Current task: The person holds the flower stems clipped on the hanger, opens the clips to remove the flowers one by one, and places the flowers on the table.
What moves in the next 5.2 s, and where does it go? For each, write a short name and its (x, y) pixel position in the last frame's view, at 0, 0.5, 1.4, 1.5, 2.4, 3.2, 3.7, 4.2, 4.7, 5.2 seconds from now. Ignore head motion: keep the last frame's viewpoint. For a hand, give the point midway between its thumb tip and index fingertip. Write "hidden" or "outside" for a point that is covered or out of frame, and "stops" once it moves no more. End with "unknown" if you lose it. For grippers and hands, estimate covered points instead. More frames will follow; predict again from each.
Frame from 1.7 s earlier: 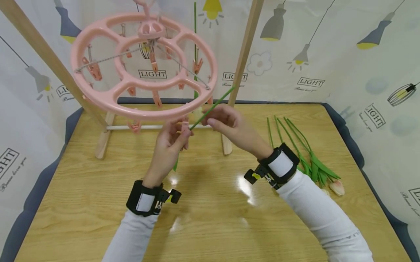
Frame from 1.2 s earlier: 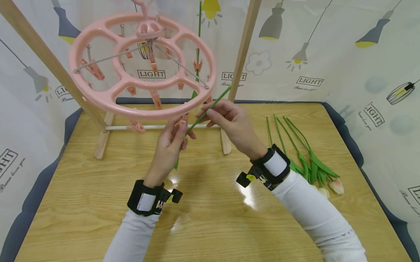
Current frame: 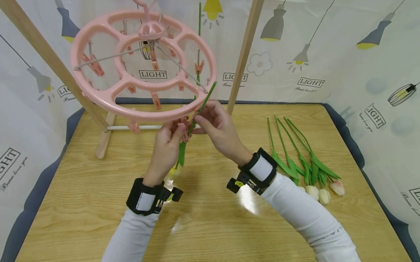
yellow tulip: (190, 130) (190, 130) (190, 130) (190, 130) (203, 120) (243, 109) (259, 103) (272, 102) (298, 102) (329, 108)
left hand: (188, 122) (188, 124) (189, 124) (188, 124) (179, 122) (170, 124) (168, 125) (164, 124) stops
right hand: (198, 114) (197, 116) (195, 117) (195, 118) (205, 109) (242, 90) (261, 82) (276, 79) (299, 77) (326, 82)

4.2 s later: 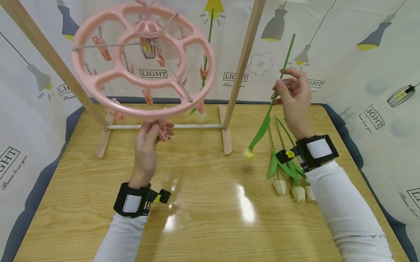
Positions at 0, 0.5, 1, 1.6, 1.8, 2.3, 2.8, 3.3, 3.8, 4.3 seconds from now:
yellow tulip: (272, 102) (295, 102) (324, 108) (344, 118) (342, 123) (325, 136) (314, 146) (308, 148) (307, 148) (316, 157)
right hand: (276, 79) (299, 77) (326, 83) (336, 106) (336, 114) (319, 127) (305, 135) stops

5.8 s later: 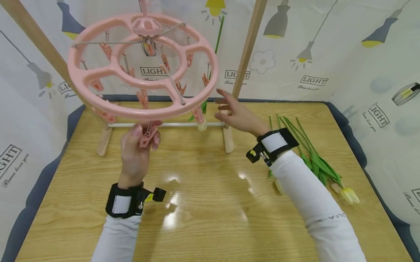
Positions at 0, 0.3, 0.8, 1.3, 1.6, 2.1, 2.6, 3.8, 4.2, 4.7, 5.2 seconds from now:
pink round clip hanger: (143, 66) (143, 66) (145, 65) (146, 63) (149, 61) (146, 64) (149, 64) (145, 61) (149, 60) (146, 59) (151, 59)
white tulip: (210, 76) (210, 76) (210, 87) (211, 87) (212, 87) (212, 88) (212, 89) (194, 110) (191, 111) (189, 112) (188, 117)
left hand: (156, 125) (155, 126) (155, 125) (157, 122) (172, 122) (191, 119) (186, 122) (189, 116) (189, 121) (186, 122) (183, 120)
right hand: (215, 104) (211, 90) (207, 90) (206, 94) (206, 94) (207, 97) (204, 92) (185, 113) (184, 115) (198, 105) (206, 102)

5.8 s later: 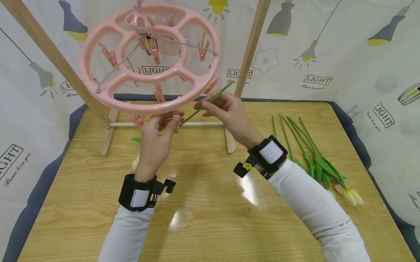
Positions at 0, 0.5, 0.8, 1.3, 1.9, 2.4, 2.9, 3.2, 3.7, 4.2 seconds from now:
white tulip: (184, 121) (184, 122) (183, 123) (182, 123) (181, 124) (191, 125) (209, 115) (219, 110) (238, 107) (262, 104)
left hand: (182, 115) (181, 115) (180, 116) (181, 119) (180, 118) (179, 117) (174, 112) (169, 111) (167, 109) (166, 110)
right hand: (203, 106) (202, 107) (198, 110) (194, 112) (192, 112) (199, 111) (211, 102) (219, 98) (236, 93) (260, 85)

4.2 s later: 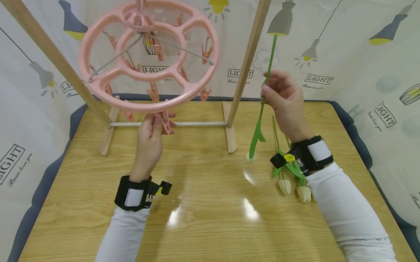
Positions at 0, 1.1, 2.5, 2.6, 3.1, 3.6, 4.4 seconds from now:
white tulip: (263, 103) (294, 115) (288, 151) (288, 151) (288, 152) (289, 153) (287, 157)
right hand: (261, 85) (292, 84) (279, 128) (278, 128) (278, 130) (275, 129) (270, 132)

